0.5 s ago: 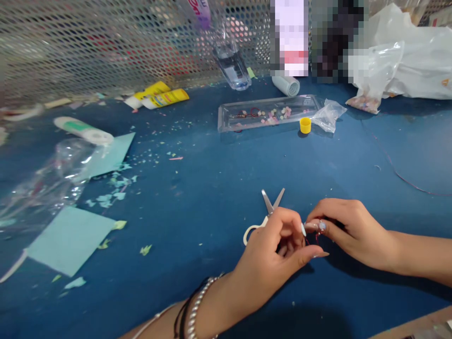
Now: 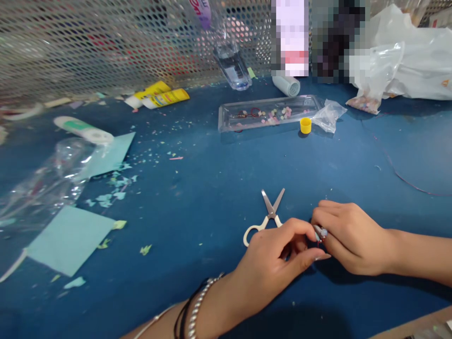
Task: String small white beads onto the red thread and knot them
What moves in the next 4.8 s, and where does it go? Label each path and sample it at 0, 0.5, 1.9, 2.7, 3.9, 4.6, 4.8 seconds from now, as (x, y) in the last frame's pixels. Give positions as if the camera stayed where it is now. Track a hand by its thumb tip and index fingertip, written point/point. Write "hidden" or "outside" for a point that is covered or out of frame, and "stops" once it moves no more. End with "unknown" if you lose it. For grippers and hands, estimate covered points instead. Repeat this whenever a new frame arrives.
red thread with beads: (321, 235) (317, 240) (312, 231) (312, 232) (315, 233) (322, 236) (321, 240)
left hand: (322, 253)/(314, 242) (321, 249)/(308, 255) (302, 234)/(305, 244) (307, 237)/(303, 258) (299, 237)/(304, 257) (312, 245)/(313, 249) (313, 248)/(312, 254)
right hand: (322, 231)/(324, 247) (318, 240)/(325, 255) (319, 240)/(332, 250) (319, 238)/(336, 247) (318, 235)/(337, 247) (319, 240)/(342, 249) (319, 243)/(339, 254)

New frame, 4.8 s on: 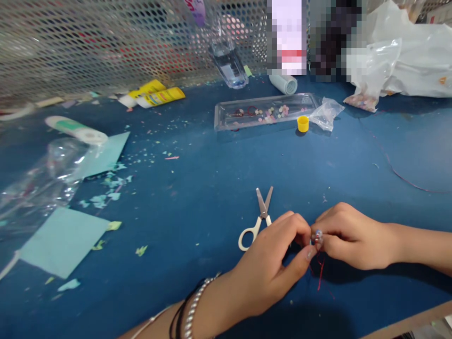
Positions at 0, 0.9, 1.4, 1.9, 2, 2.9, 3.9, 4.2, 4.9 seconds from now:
red thread with beads: (318, 238) (311, 240) (311, 243) (309, 248) (310, 245) (314, 251) (323, 262) (323, 262) (330, 267)
left hand: (310, 247)/(309, 252) (302, 248)/(308, 258) (302, 246)/(302, 259) (301, 244)/(304, 261) (300, 243)/(306, 259) (300, 244)/(301, 264) (301, 262)/(303, 299) (299, 265)/(290, 298) (311, 275)/outside
right hand: (316, 241)/(336, 253) (314, 247)/(333, 256) (314, 251)/(331, 263) (315, 257)/(335, 262) (315, 255)/(334, 259) (323, 259)/(345, 259) (332, 267)/(355, 261) (333, 268)/(357, 262) (337, 277)/(355, 273)

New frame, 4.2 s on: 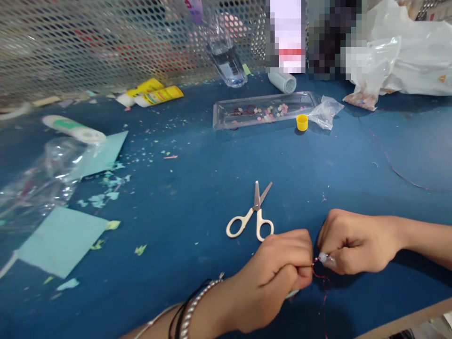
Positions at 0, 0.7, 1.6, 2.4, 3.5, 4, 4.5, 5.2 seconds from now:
red thread with beads: (321, 260) (329, 265) (329, 262) (328, 268) (321, 259) (313, 239) (317, 236) (308, 235)
left hand: (297, 263)/(288, 297) (308, 273)/outside (335, 298)/(316, 301) (335, 295)/(321, 289) (334, 286)/(304, 269) (301, 230)/(305, 238) (316, 243)/(304, 236) (312, 239)/(304, 244)
right hand: (332, 266)/(356, 260) (335, 275)/(354, 271) (331, 271)/(349, 267) (328, 280)/(345, 276) (314, 272)/(337, 271) (303, 251)/(338, 270) (310, 246)/(340, 259) (313, 245)/(337, 257)

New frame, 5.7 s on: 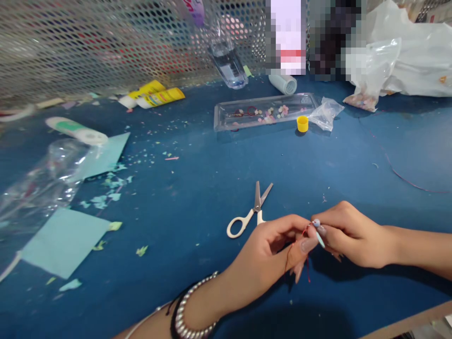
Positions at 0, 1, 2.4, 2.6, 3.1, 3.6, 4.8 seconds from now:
red thread with beads: (314, 227) (317, 248) (312, 239) (312, 242) (312, 241) (310, 239) (319, 244)
left hand: (319, 243)/(314, 249) (322, 250)/(305, 273) (309, 238)/(292, 267) (307, 241)/(294, 269) (307, 242)/(299, 267) (303, 242)/(293, 269) (305, 255)/(312, 266)
right hand: (315, 233)/(333, 251) (316, 258)/(326, 277) (313, 247)/(337, 255) (315, 253)/(335, 259) (316, 249)/(336, 257) (316, 244)/(336, 252) (324, 254)/(354, 258)

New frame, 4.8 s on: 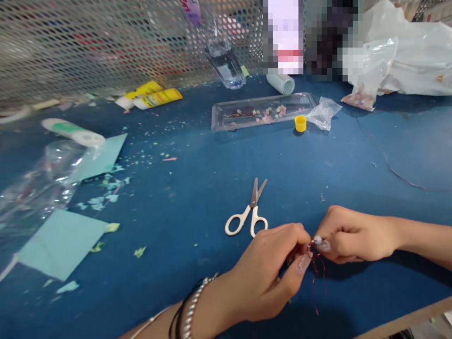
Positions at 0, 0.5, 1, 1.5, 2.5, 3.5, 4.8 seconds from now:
red thread with beads: (316, 243) (318, 246) (313, 248) (311, 245) (306, 245) (315, 229) (316, 240)
left hand: (302, 254)/(309, 264) (307, 257)/(305, 269) (299, 258)/(299, 271) (304, 253)/(299, 270) (304, 242)/(300, 252) (305, 229)/(301, 246) (307, 229)/(300, 268)
right hand: (321, 253)/(351, 257) (318, 251)/(343, 252) (313, 255)/(341, 257) (312, 257)/(341, 259) (309, 257)/(335, 261) (316, 235)/(343, 247) (316, 245)/(348, 251)

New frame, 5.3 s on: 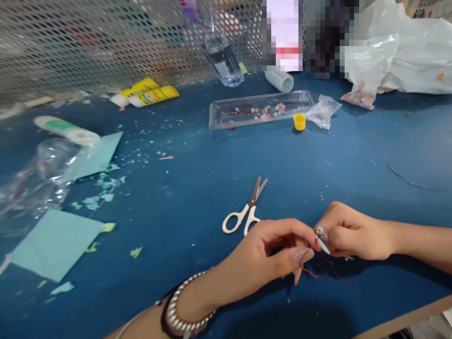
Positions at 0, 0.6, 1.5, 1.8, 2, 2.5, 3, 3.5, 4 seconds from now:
red thread with beads: (319, 235) (319, 242) (317, 251) (314, 243) (314, 240) (313, 233) (311, 240) (312, 242) (312, 245)
left hand: (318, 252)/(318, 255) (315, 255)/(313, 266) (318, 271)/(306, 274) (313, 246)/(304, 260) (310, 232)/(302, 250) (302, 231)/(299, 246) (303, 240)/(297, 264) (305, 243)/(294, 266) (302, 244)/(292, 267)
right hand: (321, 243)/(347, 253) (321, 247)/(343, 257) (318, 258)/(345, 261) (314, 249)/(340, 256) (313, 251)/(340, 258) (313, 243)/(343, 251) (312, 251)/(341, 254) (315, 253)/(343, 256) (318, 255)/(341, 260)

